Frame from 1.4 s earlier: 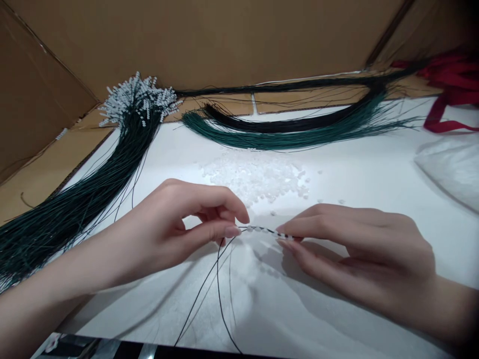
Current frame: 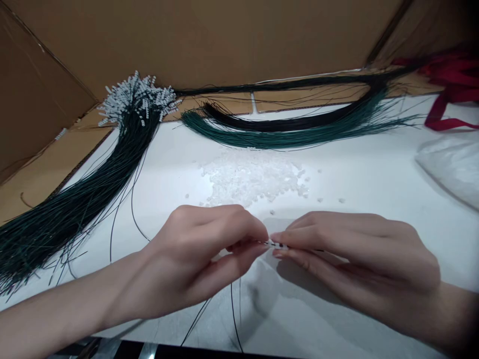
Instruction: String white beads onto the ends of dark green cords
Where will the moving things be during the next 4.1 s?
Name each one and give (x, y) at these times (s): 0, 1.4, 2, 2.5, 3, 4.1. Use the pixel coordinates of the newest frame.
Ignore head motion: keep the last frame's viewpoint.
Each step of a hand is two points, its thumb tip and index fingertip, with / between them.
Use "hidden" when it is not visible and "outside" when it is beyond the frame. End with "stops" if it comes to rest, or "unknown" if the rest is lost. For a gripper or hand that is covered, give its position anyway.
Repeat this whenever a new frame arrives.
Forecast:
dark green cord with white beads: (271, 243) (268, 250) (269, 249) (269, 249) (271, 248) (270, 253)
left hand: (257, 249)/(266, 245) (252, 259)/(265, 260) (246, 254)/(266, 261) (248, 257)/(266, 260) (254, 253)/(270, 256) (256, 258)/(273, 256)
right hand: (282, 249)/(279, 252) (284, 258)/(287, 267) (282, 256)/(277, 257) (281, 257)/(279, 257) (284, 257)/(271, 253) (284, 257)/(271, 253)

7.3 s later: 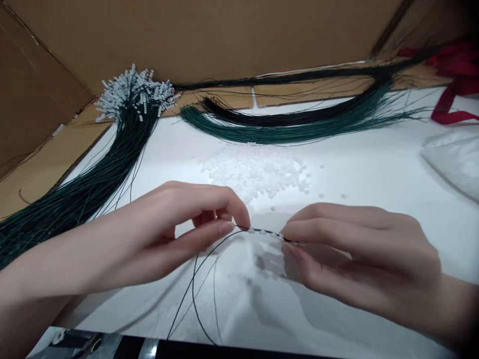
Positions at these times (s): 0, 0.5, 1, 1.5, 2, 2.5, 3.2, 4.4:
dark green cord with white beads: (262, 231) (266, 218) (274, 209) (273, 203) (269, 201) (273, 209) (276, 215) (272, 204)
left hand: (229, 231)/(246, 234) (160, 243)/(202, 218) unknown
right hand: (289, 247)/(290, 255) (296, 224)/(296, 239) (309, 220)/(313, 237) (307, 208)/(304, 223) (294, 212)/(285, 214) (294, 216)/(289, 214) (296, 221)/(297, 225) (310, 201)/(291, 198)

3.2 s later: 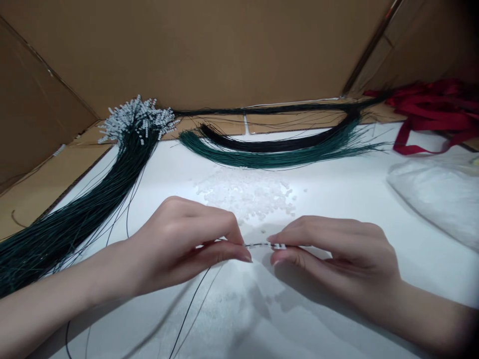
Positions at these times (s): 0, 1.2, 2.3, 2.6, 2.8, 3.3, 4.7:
dark green cord with white beads: (260, 244) (257, 233) (255, 230) (261, 233) (269, 241) (275, 239) (271, 239)
left hand: (240, 255)/(233, 256) (233, 249)/(233, 254) (230, 243)/(234, 249) (238, 245)/(245, 253) (249, 251)/(254, 258) (253, 253)/(255, 260) (256, 252)/(251, 264)
right hand: (276, 249)/(276, 254) (288, 231)/(271, 230) (281, 236)/(273, 229) (278, 239)/(280, 225) (274, 246)/(274, 240) (271, 244)/(271, 241) (275, 245)/(282, 231)

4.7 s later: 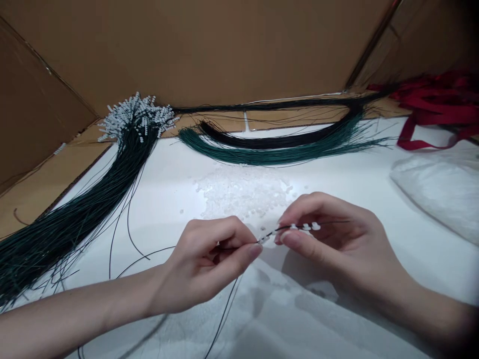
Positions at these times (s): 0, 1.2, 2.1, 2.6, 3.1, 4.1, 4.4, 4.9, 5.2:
dark green cord with white beads: (269, 235) (272, 239) (269, 246) (269, 246) (270, 251) (270, 257) (267, 253) (262, 248) (262, 248)
left hand: (255, 248)/(249, 260) (255, 251)/(251, 262) (262, 253)/(269, 258) (260, 253)/(268, 257) (262, 253)/(271, 263) (257, 255)/(275, 265) (262, 260)/(270, 264) (260, 256)/(264, 255) (260, 254)/(261, 253)
right hand: (274, 241)/(281, 227) (280, 242)/(293, 235) (267, 262)/(278, 253) (270, 267)/(281, 250) (266, 266)/(279, 254) (269, 261)/(278, 257) (274, 256)/(283, 258) (268, 264)/(277, 250) (274, 252)/(279, 249)

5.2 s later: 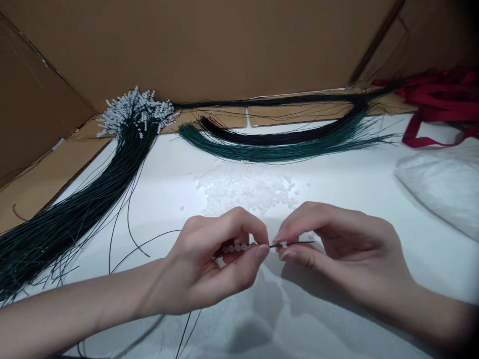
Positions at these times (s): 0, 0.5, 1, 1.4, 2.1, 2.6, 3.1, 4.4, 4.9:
dark green cord with white beads: (266, 245) (265, 250) (264, 253) (262, 256) (262, 256) (263, 255) (270, 258) (279, 261) (279, 261)
left hand: (264, 252)/(264, 251) (266, 255)/(273, 257) (269, 260)/(275, 260) (270, 263)/(274, 264) (267, 266)/(271, 266) (266, 260)/(269, 259) (261, 262)/(275, 269) (261, 261)/(276, 274) (267, 261)/(277, 270)
right hand: (277, 250)/(283, 247) (277, 254)/(279, 246) (280, 256)/(284, 252) (279, 262)/(281, 260) (274, 268)/(283, 263) (276, 261)/(287, 260) (281, 263)/(288, 261) (280, 263)/(288, 266) (279, 262)/(289, 265)

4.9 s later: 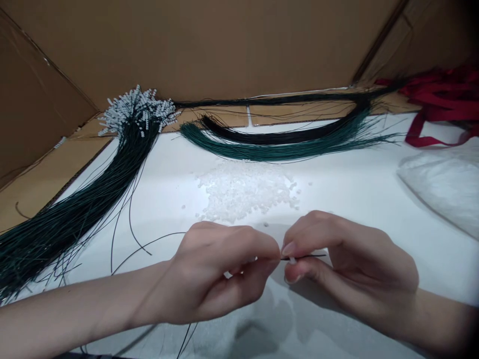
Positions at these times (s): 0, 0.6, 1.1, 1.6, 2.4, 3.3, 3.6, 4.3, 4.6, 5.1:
dark green cord with white beads: (281, 259) (282, 258) (283, 255) (280, 252) (272, 246) (262, 234) (267, 239) (265, 241) (261, 243) (260, 247)
left hand: (270, 260)/(280, 268) (262, 261)/(274, 270) (265, 262)/(271, 273) (267, 255)/(273, 259) (261, 252)/(269, 251) (253, 252)/(255, 243) (286, 251)/(276, 248) (261, 275)/(241, 291) (249, 270)/(242, 295) (251, 278)/(243, 302)
right hand: (282, 261)/(292, 264) (282, 250)/(288, 265) (283, 253)/(288, 265) (275, 258)/(286, 261) (279, 247)/(286, 255) (290, 229)/(290, 243) (286, 239)/(287, 254) (291, 220)/(295, 236) (290, 218)/(295, 232) (280, 249)/(281, 229)

